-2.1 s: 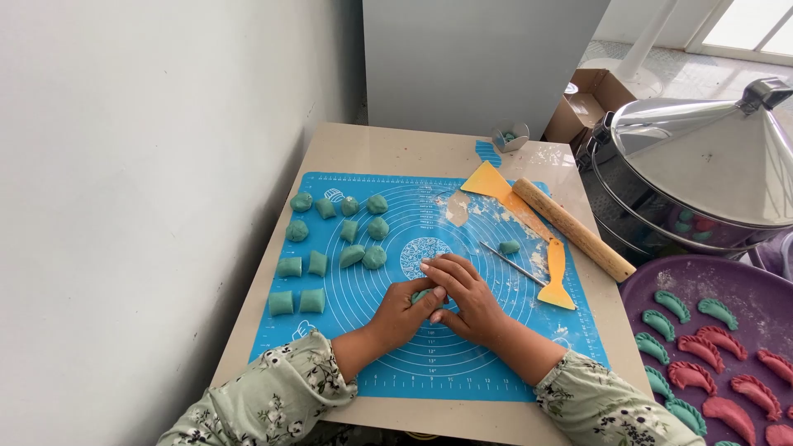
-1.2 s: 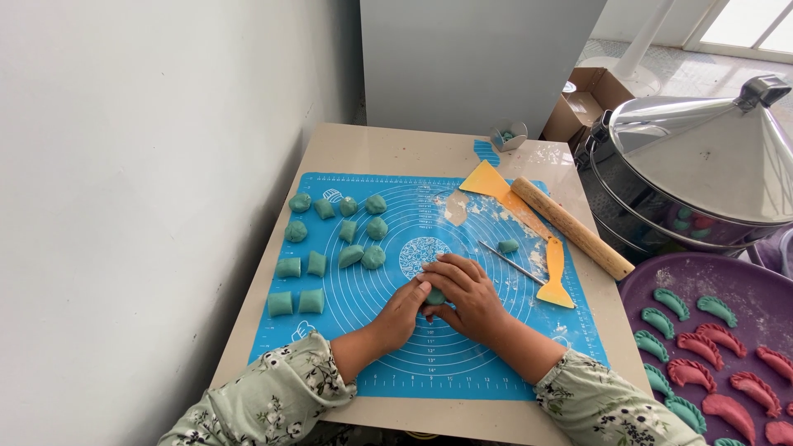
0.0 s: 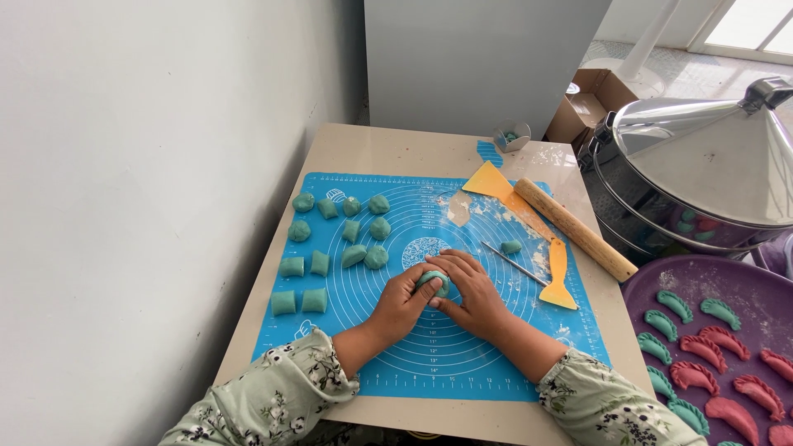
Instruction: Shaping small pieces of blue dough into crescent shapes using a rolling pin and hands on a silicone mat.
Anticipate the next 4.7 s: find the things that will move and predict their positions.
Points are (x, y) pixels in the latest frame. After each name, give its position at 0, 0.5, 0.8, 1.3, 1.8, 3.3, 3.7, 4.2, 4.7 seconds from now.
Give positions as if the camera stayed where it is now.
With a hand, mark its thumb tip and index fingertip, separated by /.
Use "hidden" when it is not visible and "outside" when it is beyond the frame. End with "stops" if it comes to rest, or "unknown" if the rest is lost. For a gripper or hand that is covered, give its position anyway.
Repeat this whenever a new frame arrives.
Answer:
blue-green dough lump: (434, 282) (441, 277) (440, 280) (434, 285) (446, 285) (437, 288) (444, 288) (444, 292) (443, 296)
left hand: (434, 276)/(447, 271) (435, 277)/(437, 244) (440, 284)/(445, 255) (437, 279)/(447, 269) (448, 299)/(441, 253) (443, 288)/(448, 276) (441, 291)/(453, 279) (453, 310)/(459, 315) (446, 294)/(455, 295)
right hand: (426, 300)/(427, 260) (439, 280)/(433, 262) (440, 282)/(438, 268) (424, 302)/(436, 255) (446, 284)/(437, 269) (424, 311)/(434, 262) (431, 306)/(433, 277) (436, 327)/(432, 297) (422, 333)/(429, 264)

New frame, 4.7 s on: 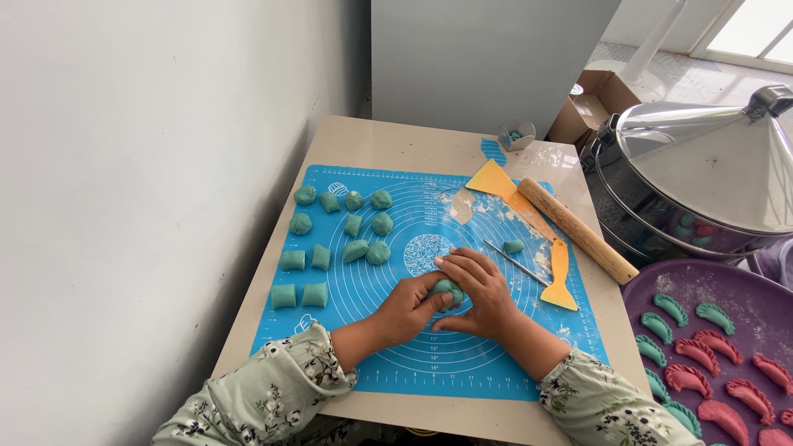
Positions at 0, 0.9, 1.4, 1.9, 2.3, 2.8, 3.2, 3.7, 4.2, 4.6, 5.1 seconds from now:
blue-green dough lump: (447, 294) (455, 292) (440, 287) (433, 283) (437, 290) (445, 296) (437, 292) (446, 287) (445, 298) (444, 286) (446, 300)
left hand: (451, 292)/(460, 294) (459, 305)/(465, 297) (446, 285)/(455, 285) (442, 283)/(452, 284) (437, 282)/(451, 279) (450, 290)/(464, 290) (446, 287)/(460, 282) (453, 294)/(464, 283) (450, 291)/(460, 291) (442, 279)/(460, 274) (457, 305)/(470, 301)
right hand: (424, 330)/(434, 262) (466, 293)/(440, 272) (439, 321)/(433, 261) (447, 296)/(443, 249) (439, 309)/(433, 260) (430, 328)/(434, 260) (424, 308)/(424, 272) (442, 299)/(440, 287) (457, 325)/(431, 267) (436, 294)/(432, 266) (451, 317)/(434, 268)

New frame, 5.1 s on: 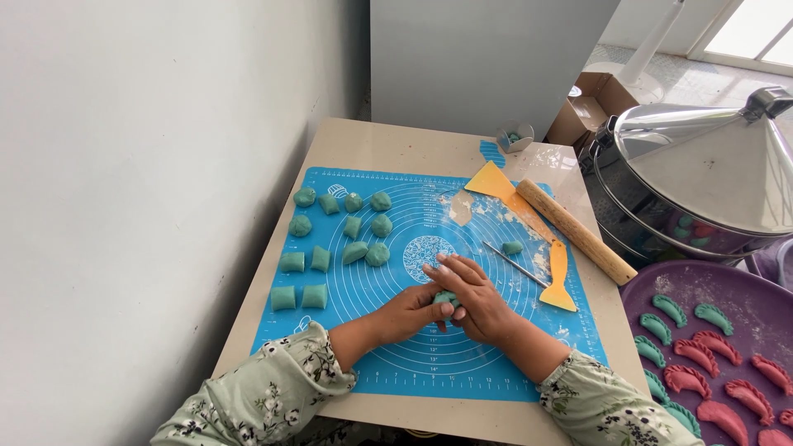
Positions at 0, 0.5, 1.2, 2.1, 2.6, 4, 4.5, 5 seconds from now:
blue-green dough lump: (445, 300) (435, 288) (448, 298) (445, 292) (417, 282) (414, 281) (406, 280) (413, 282)
left hand: (455, 305)/(468, 301) (448, 283)/(458, 279) (455, 308)/(463, 295) (437, 279)/(449, 259) (443, 279)/(442, 274) (422, 257)/(426, 261) (427, 264)/(424, 258) (420, 255)/(423, 261)
right hand: (449, 317)/(432, 269) (424, 304)/(432, 254) (457, 300)/(428, 265) (432, 313)/(429, 277) (429, 305)/(443, 248) (438, 293)/(443, 246) stops

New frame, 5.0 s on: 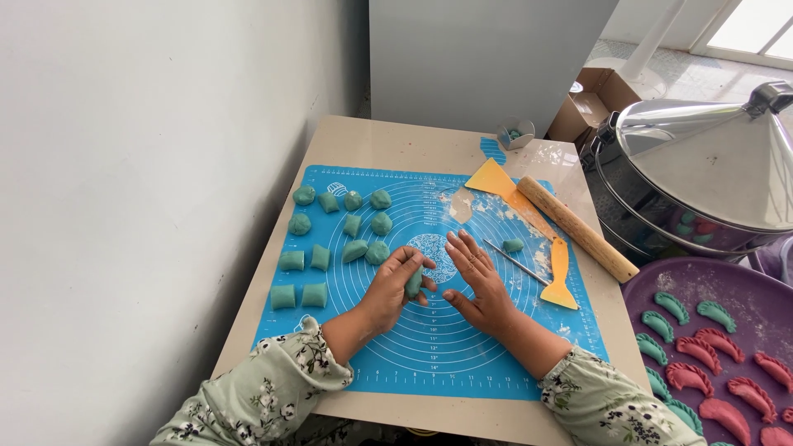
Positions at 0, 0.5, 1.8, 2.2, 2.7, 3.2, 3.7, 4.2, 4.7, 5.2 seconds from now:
blue-green dough lump: (414, 281) (408, 286) (410, 290) (410, 285) (407, 293) (451, 240) (481, 204) (461, 234) (431, 277) (428, 270)
left hand: (420, 254)/(424, 260) (420, 250)/(423, 280) (421, 256)/(440, 280) (421, 260)/(423, 269) (423, 247)/(417, 287) (383, 244)/(420, 237) (406, 254)/(427, 250) (412, 257)/(436, 261) (438, 276)/(439, 257) (432, 264)/(433, 267)
right hand: (442, 292)/(445, 246) (442, 291)/(445, 247) (441, 296)/(442, 253) (441, 294)/(443, 252) (436, 304)/(435, 263) (444, 281)/(426, 267) (473, 208)/(477, 196) (483, 197)/(487, 188) (443, 269)/(438, 249) (430, 284)/(438, 266)

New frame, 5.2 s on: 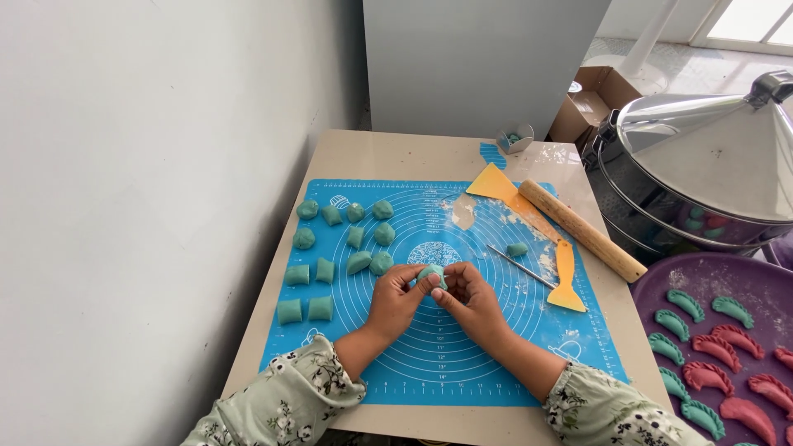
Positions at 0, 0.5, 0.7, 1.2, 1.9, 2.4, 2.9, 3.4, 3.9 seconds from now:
blue-green dough lump: (431, 278) (445, 274) (444, 280) (431, 273) (443, 281) (438, 285) (437, 287) (448, 286) (429, 274)
left hand: (434, 271)/(436, 274) (433, 272)/(440, 265) (436, 276)/(443, 281) (441, 282)/(438, 268) (446, 287)/(446, 266) (440, 278)/(442, 267) (434, 275)/(437, 274) (455, 301)/(448, 271) (428, 265)/(438, 255)
right hand: (434, 292)/(441, 273) (447, 284)/(452, 266) (448, 286)/(449, 269) (451, 284)/(446, 252) (449, 281)/(438, 279) (444, 285)/(443, 248) (429, 305)/(433, 263) (455, 285)/(446, 272) (448, 287)/(437, 259)

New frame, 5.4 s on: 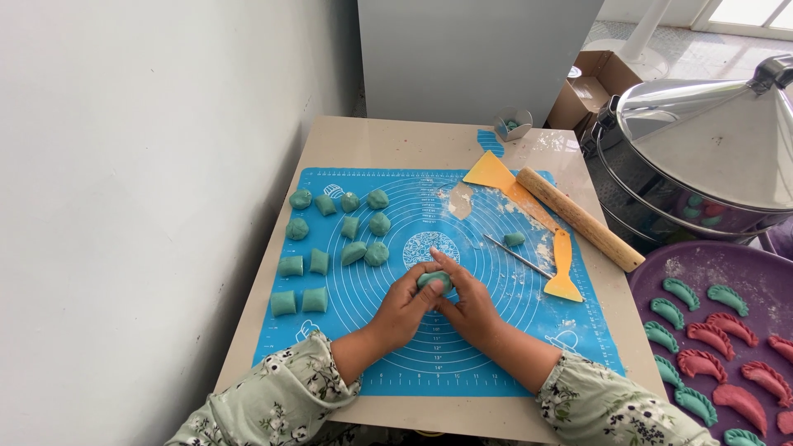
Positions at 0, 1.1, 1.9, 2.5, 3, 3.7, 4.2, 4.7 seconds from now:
blue-green dough lump: (434, 282) (403, 267) (410, 263) (414, 284) (408, 289) (407, 277) (406, 287) (446, 285)
left hand: (436, 279)/(447, 269) (418, 258)/(425, 261) (403, 253)/(417, 236) (428, 260)/(434, 267) (409, 252)/(420, 288) (433, 265)/(424, 264) (408, 247)/(413, 287) (393, 254)/(417, 242)
right hand: (426, 295)/(434, 249) (434, 286)/(430, 262) (436, 284)/(432, 259) (436, 284)/(432, 262) (437, 286)/(431, 265) (442, 286)/(436, 269) (432, 291)/(429, 270) (424, 289)/(422, 262)

